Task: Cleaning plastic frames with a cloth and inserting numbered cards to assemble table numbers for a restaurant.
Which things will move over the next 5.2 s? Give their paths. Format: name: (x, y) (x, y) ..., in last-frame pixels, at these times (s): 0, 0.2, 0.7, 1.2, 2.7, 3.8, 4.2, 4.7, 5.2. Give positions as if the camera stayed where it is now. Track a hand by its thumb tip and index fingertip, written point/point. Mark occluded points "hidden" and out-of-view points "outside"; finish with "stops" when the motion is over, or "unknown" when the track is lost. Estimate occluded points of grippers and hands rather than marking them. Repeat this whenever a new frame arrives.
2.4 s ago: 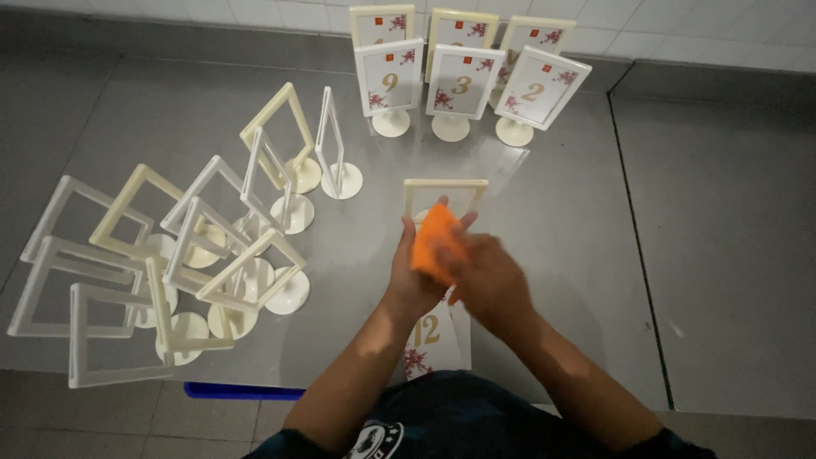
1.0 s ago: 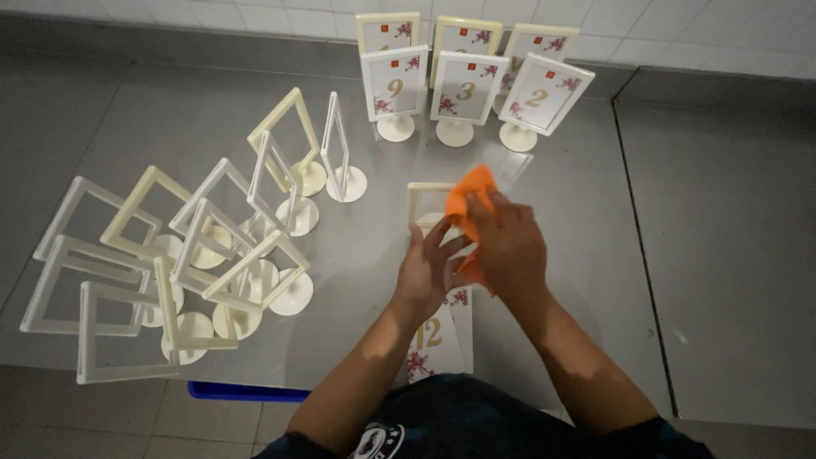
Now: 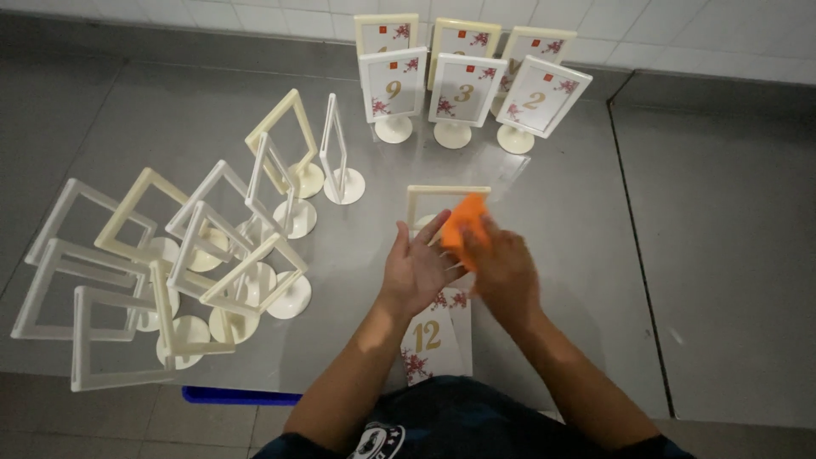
orange cloth: (467, 227) (446, 244) (449, 259) (463, 249) (526, 290) stops
cream plastic frame stand: (441, 204) (441, 204) (441, 204) (441, 204) (441, 204) (408, 217) (414, 237) (423, 246) (427, 246)
clear plastic sheet: (436, 255) (433, 258) (430, 260) (432, 261) (466, 281) (517, 281) (511, 242) (505, 234) (504, 234)
left hand: (400, 221)/(451, 212) (399, 218)/(452, 209) (394, 218)/(452, 210) (397, 223)/(451, 216) (455, 281)/(479, 272) (372, 222)/(370, 211) (370, 236)/(370, 225) (379, 242)/(383, 232) (382, 243)/(387, 232)
right hand: (471, 263)/(464, 227) (462, 276)/(453, 246) (456, 280)/(447, 257) (470, 271)/(460, 247) (498, 266)/(483, 258) (515, 272)/(511, 263) (526, 223)/(527, 216) stops

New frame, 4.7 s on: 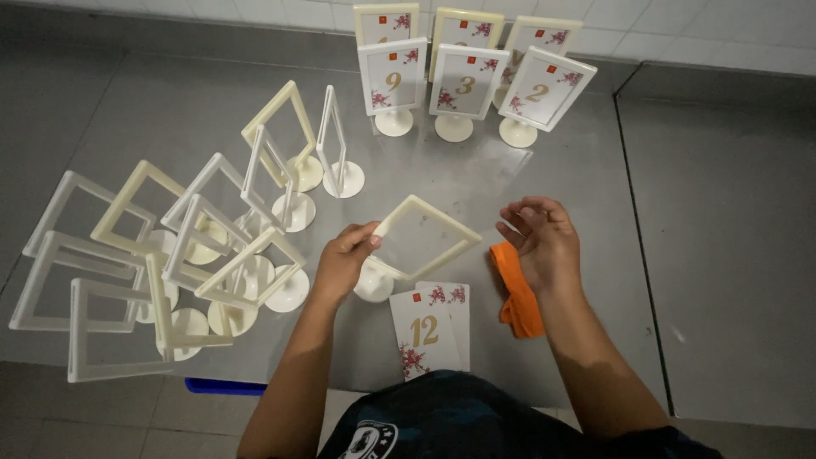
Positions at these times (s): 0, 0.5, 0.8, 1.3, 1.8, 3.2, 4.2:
cream plastic frame stand: (421, 241) (424, 241) (429, 243) (435, 241) (439, 237) (453, 218) (452, 226)
clear plastic sheet: (505, 229) (504, 229) (494, 225) (474, 219) (446, 231) (453, 217) (453, 224)
left hand: (378, 237)/(382, 226) (381, 237)/(386, 227) (385, 237)/(389, 228) (391, 236)/(394, 225) (394, 233)/(398, 222) (416, 220)/(421, 214) (414, 243)/(406, 227)
right hand: (527, 210)/(527, 204) (527, 213)/(527, 207) (517, 220)/(516, 211) (505, 225)/(499, 218) (501, 224)/(519, 187) (471, 228)/(467, 227) (477, 239)/(478, 230)

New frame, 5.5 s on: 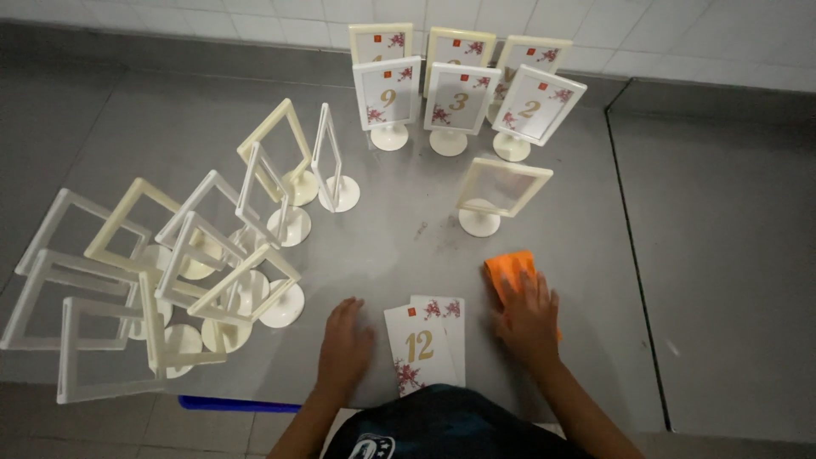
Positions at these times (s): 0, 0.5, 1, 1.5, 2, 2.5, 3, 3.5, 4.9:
orange cloth: (511, 278) (511, 278) (511, 278) (511, 278) (506, 317) (522, 280) (464, 250) (440, 242) (496, 285)
number 12 card: (420, 346) (431, 346) (441, 349) (442, 341) (445, 310) (448, 283) (441, 281) (433, 270) (445, 271)
left hand: (372, 331)/(361, 304) (416, 339)/(404, 303) (421, 315)/(419, 307) (426, 302)/(429, 298) (402, 278)/(448, 286) (406, 258)/(456, 263) (411, 252)/(460, 250) (409, 248)/(458, 247) (413, 253)/(458, 245)
right hand: (496, 315)/(509, 278) (490, 326)/(501, 292) (485, 321)/(498, 287) (469, 318)/(474, 305) (489, 292)/(501, 266) (532, 270)/(535, 249) (470, 287)/(457, 252) (442, 296)/(436, 263) (483, 308)/(471, 269)

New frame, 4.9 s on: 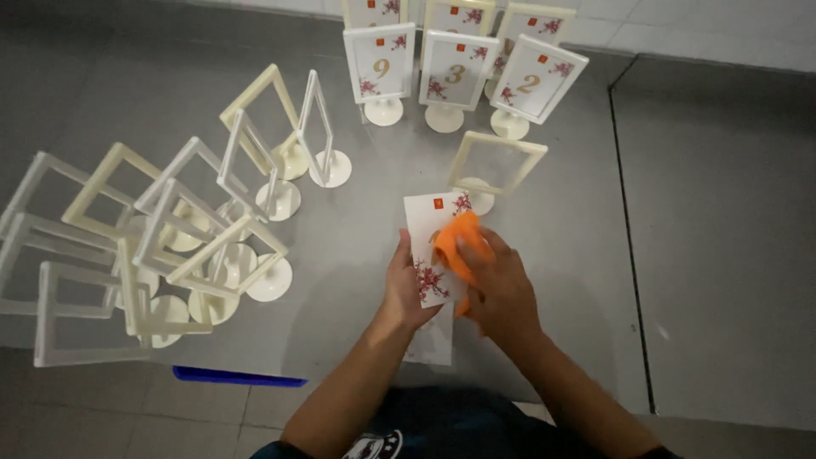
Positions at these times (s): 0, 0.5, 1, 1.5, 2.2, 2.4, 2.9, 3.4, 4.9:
orange cloth: (462, 245) (454, 241) (427, 266) (436, 261) (460, 252) (453, 250) (466, 250) (454, 246) (499, 253)
left hand: (403, 229)/(450, 222) (399, 223)/(450, 218) (396, 232)/(446, 230) (401, 236)/(450, 231) (400, 231)/(445, 226) (400, 230)/(445, 228) (405, 237)/(449, 230) (403, 238)/(445, 233) (407, 247)/(433, 245)
right hand: (471, 285)/(460, 246) (464, 283)/(454, 246) (446, 302)/(433, 268) (454, 307)/(441, 262) (476, 296)/(461, 250) (465, 297)/(458, 251) (476, 294)/(473, 245) (469, 286)/(459, 246) (499, 290)/(501, 252)

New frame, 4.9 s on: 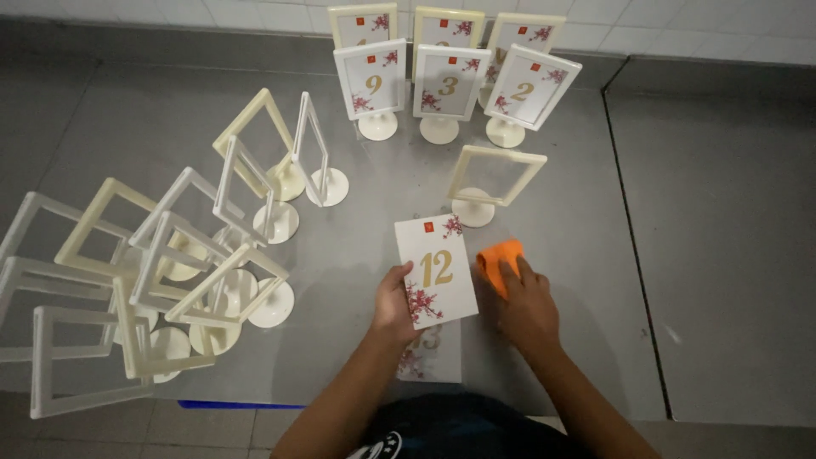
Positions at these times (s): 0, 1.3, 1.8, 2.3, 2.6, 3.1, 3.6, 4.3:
orange cloth: (501, 263) (494, 275) (493, 278) (465, 249) (432, 277) (445, 270) (446, 274) (425, 296)
left hand: (408, 263)/(434, 259) (377, 250)/(428, 240) (403, 248)/(449, 243) (407, 255)/(453, 248) (402, 248)/(454, 242) (407, 251)/(458, 246) (404, 252)/(447, 247) (395, 249)/(453, 243)
right hand: (503, 300)/(503, 261) (482, 302)/(494, 263) (498, 266)/(504, 236) (474, 296)/(453, 253) (451, 316)/(433, 287) (459, 307)/(445, 280) (463, 309)/(448, 280) (452, 330)/(429, 303)

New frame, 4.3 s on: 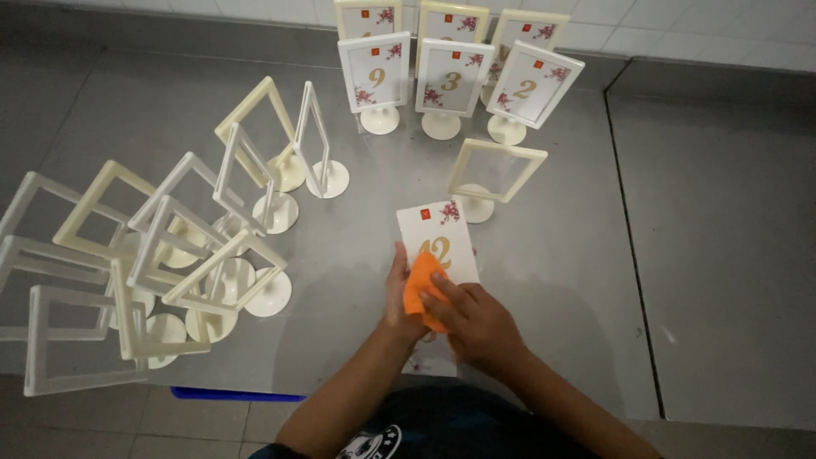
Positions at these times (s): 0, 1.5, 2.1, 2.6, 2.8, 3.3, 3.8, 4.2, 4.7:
orange cloth: (425, 288) (472, 231) (452, 240) (495, 252) (494, 268) (512, 315) stops
cream plastic frame stand: (496, 173) (496, 173) (496, 173) (496, 173) (496, 173) (496, 173) (496, 173) (490, 176) (451, 196)
number 12 card: (437, 252) (437, 254) (435, 261) (423, 252) (417, 248) (466, 295) (479, 291) stops
left hand: (396, 241)/(454, 237) (401, 245)/(447, 237) (408, 251)/(448, 246) (410, 255)/(431, 251) (405, 253)/(423, 251) (458, 293)/(461, 291) (445, 237)/(435, 218) (456, 199)/(447, 167) (410, 198)/(419, 202)
right hand: (450, 323)/(429, 296) (487, 266)/(472, 236) (468, 274)/(454, 244) (487, 305)/(494, 255) (479, 299)/(500, 264) (492, 281)/(493, 255) (520, 238)/(536, 212) (515, 201)/(519, 180) (484, 211)/(473, 214)

